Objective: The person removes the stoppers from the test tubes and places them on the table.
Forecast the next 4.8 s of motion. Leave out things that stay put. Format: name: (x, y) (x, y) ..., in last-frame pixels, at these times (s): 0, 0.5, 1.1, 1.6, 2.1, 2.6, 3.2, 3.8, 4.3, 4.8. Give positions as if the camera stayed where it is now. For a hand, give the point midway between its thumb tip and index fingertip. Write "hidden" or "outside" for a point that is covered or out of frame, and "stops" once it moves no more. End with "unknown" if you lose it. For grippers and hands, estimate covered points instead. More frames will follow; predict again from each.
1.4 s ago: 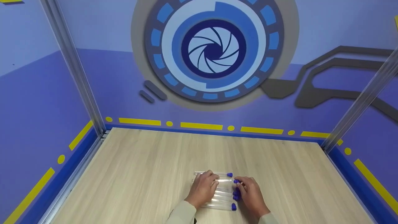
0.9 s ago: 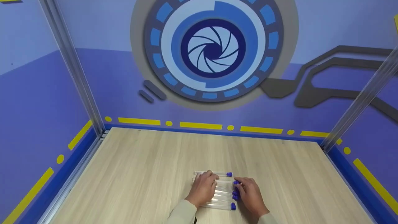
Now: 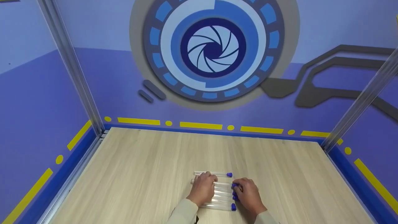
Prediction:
right hand: (236, 186) (235, 186) (237, 181) (233, 175) (231, 177) stops

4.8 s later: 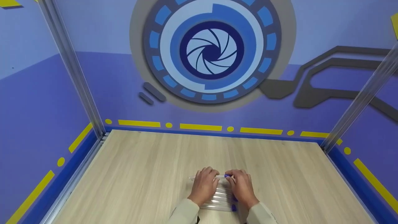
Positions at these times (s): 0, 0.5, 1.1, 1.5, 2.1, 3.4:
blue stopper: (227, 175) (228, 176) (228, 178) (228, 179) (231, 178) (238, 181)
right hand: (229, 177) (229, 178) (229, 180) (230, 180) (233, 179) (241, 182)

